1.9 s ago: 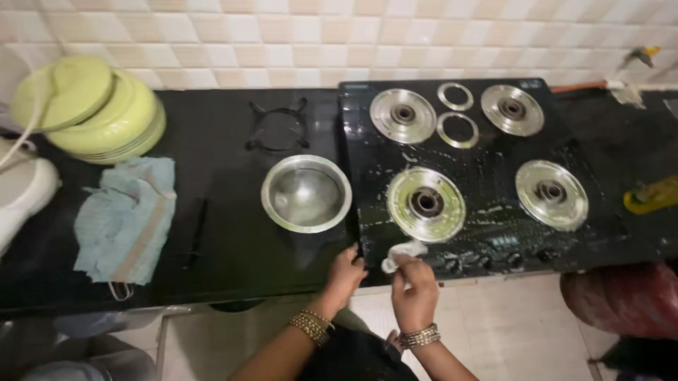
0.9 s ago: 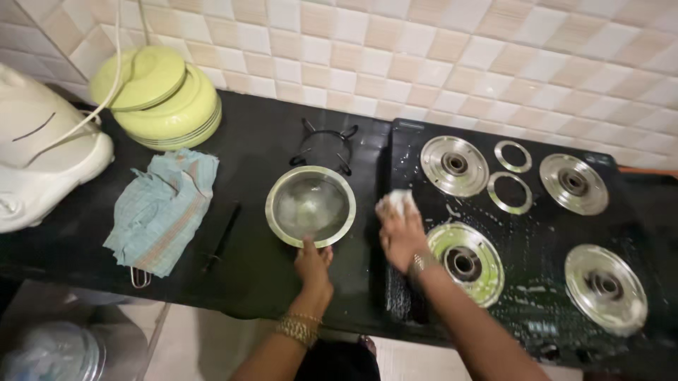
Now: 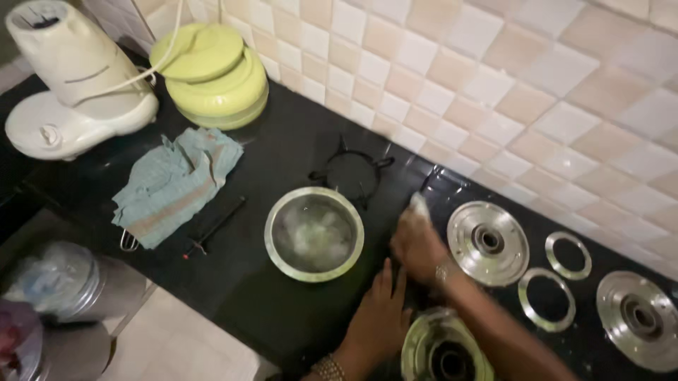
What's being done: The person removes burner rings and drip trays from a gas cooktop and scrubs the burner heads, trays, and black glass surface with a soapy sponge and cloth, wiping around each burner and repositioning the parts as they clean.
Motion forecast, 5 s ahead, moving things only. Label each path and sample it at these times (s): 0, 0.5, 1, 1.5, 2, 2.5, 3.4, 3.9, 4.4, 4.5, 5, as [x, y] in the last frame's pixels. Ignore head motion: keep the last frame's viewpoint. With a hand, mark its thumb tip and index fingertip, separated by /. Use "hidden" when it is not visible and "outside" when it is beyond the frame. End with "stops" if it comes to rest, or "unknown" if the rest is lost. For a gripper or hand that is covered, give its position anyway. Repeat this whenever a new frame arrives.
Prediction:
small white cleaning cloth: [418, 205] [457, 178] [480, 188] [505, 212] [511, 221] [484, 267] [487, 293] [487, 293] [478, 281] [481, 278] [522, 252]
flat steel burner ring: [487, 240] [487, 240] [487, 240] [487, 240] [487, 240] [487, 240] [487, 243] [505, 255] [576, 310] stops
left hand: [411, 313]/[398, 271] [417, 296]/[421, 264] [413, 287]/[416, 255] [415, 286]/[418, 250] [418, 288]/[421, 252] [431, 296]/[436, 257] [453, 306]/[461, 265] [453, 306]/[463, 263] [451, 304]/[457, 259] [448, 300]/[458, 259] [447, 298]/[456, 256]
right hand: [396, 244]/[396, 232] [435, 179]/[455, 159] [460, 203]/[473, 180] [465, 220]/[478, 203] [489, 235]/[485, 216] [471, 297]/[465, 269] [473, 240]/[487, 216] [512, 251]/[518, 234] [480, 299]/[489, 283] [458, 295]/[476, 272] [486, 268]/[504, 244]

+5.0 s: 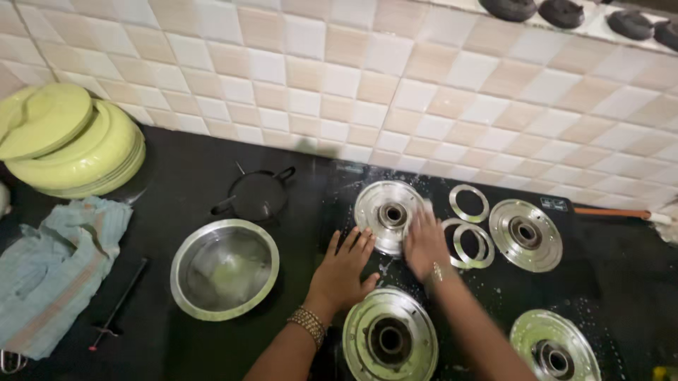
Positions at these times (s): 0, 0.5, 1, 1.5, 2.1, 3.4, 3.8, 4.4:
small white cleaning cloth: [423, 212] [421, 201] [350, 215] [352, 216] [351, 210] [388, 240] [424, 274] [428, 266]
left hand: [376, 276]/[372, 236] [376, 277]/[367, 234] [359, 267]/[348, 232] [341, 273]/[340, 242] [352, 285]/[348, 252] [350, 277]/[347, 245] [364, 291]/[367, 264] [349, 300]/[344, 267]
right hand: [405, 236]/[413, 209] [408, 223]/[412, 196] [357, 238]/[356, 212] [349, 232]/[358, 205] [353, 228]/[361, 201] [382, 246]/[399, 232] [428, 278]/[434, 265] [407, 283]/[414, 250]

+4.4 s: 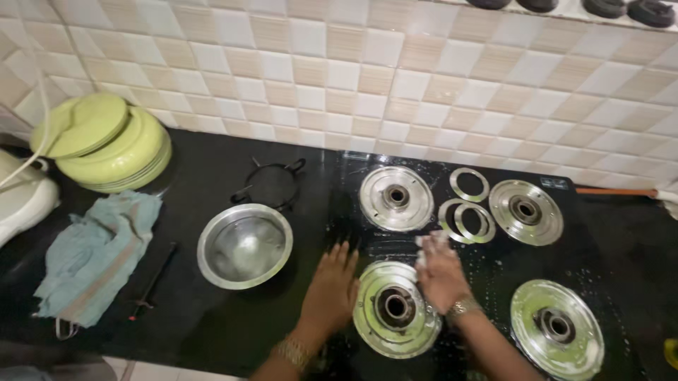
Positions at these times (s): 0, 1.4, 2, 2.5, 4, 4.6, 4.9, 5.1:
small white cleaning cloth: [432, 244] [401, 246] [406, 270] [409, 270] [380, 309] [383, 317] [381, 309] [376, 321]
left hand: [359, 280]/[354, 250] [358, 296]/[350, 260] [366, 306]/[373, 272] [367, 308]/[375, 272] [366, 344]/[389, 283] stops
right hand: [414, 265]/[421, 234] [385, 263]/[391, 240] [385, 297]/[395, 277] [388, 298]/[399, 275] [379, 337]/[392, 306] [383, 338]/[393, 310] stops

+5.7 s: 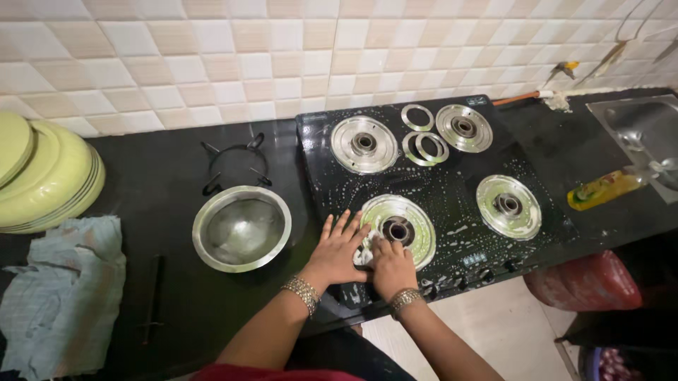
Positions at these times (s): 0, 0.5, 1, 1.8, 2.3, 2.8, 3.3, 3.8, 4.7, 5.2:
small white cleaning cloth: [366, 252] [360, 251] [361, 243] [416, 246] [451, 248] [413, 259] [412, 253] [405, 257] [413, 254] [422, 251]
left hand: [369, 279]/[370, 222] [362, 275]/[369, 222] [359, 264]/[360, 218] [371, 261]/[361, 217] [373, 262]/[361, 215] [386, 275]/[357, 218] stops
right hand: [380, 271]/[381, 244] [373, 257]/[375, 237] [367, 251]/[374, 240] [393, 221]/[399, 220] [471, 251]/[465, 239] [414, 268]/[410, 253] [406, 260]/[410, 256] [401, 259]/[409, 260] [412, 274]/[406, 260] [421, 262]/[422, 250]

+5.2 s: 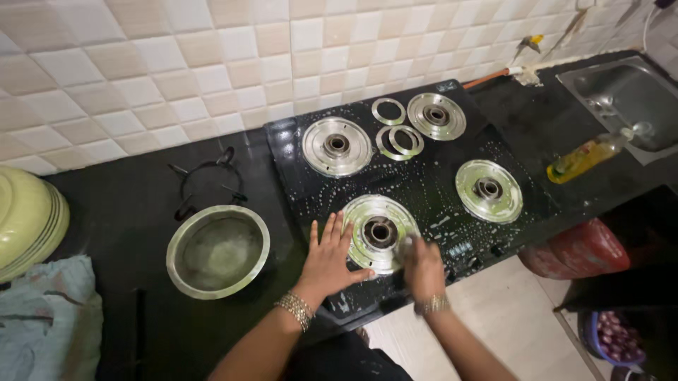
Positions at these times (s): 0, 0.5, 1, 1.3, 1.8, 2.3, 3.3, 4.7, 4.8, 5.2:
small white cleaning cloth: [408, 244] [383, 205] [349, 259] [424, 235] [416, 232] [427, 191] [424, 170] stops
flat steel burner ring: [435, 115] [435, 115] [435, 115] [435, 115] [435, 115] [435, 115] [419, 118] [409, 123] stops
left hand: [373, 274]/[348, 221] [379, 276]/[344, 222] [332, 246]/[318, 223] [361, 266]/[336, 241] [416, 278]/[399, 240] [442, 247]/[420, 212] [433, 184]/[398, 162] stops
right hand: [409, 255]/[408, 243] [395, 224]/[386, 211] [357, 298]/[344, 271] [412, 276]/[416, 235] [410, 273]/[408, 240] [418, 223]/[415, 200] [403, 123]/[390, 111] [391, 129]/[380, 119] [393, 129]/[380, 118] [386, 124]/[374, 117]

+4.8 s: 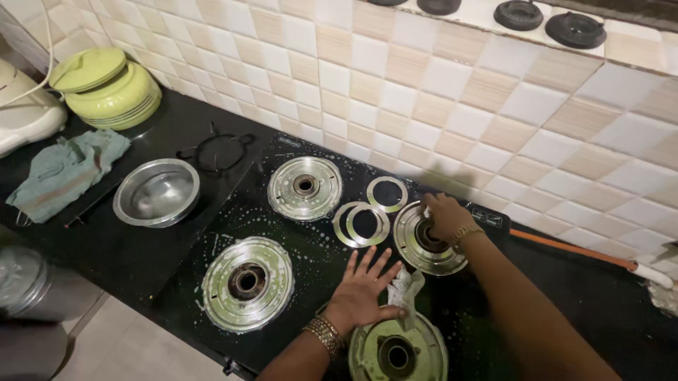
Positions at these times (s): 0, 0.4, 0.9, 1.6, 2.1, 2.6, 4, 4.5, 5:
small white cleaning cloth: [406, 290] [406, 290] [406, 290] [396, 291] [438, 246] [460, 219] [405, 228] [453, 260] [420, 260]
flat steel burner ring: [432, 234] [432, 234] [431, 234] [337, 239] stops
left hand: [404, 316]/[399, 261] [403, 314]/[397, 261] [406, 316]/[397, 261] [399, 317]/[383, 258] [408, 313]/[401, 260] [418, 319]/[405, 253] [413, 318]/[395, 243] stops
right hand: [430, 230]/[424, 210] [427, 220]/[419, 204] [428, 222]/[427, 211] [400, 291]/[399, 270] [430, 271]/[438, 252] [438, 245]/[456, 225] [407, 251]/[401, 231] [438, 282]/[434, 258] [425, 285]/[421, 258]

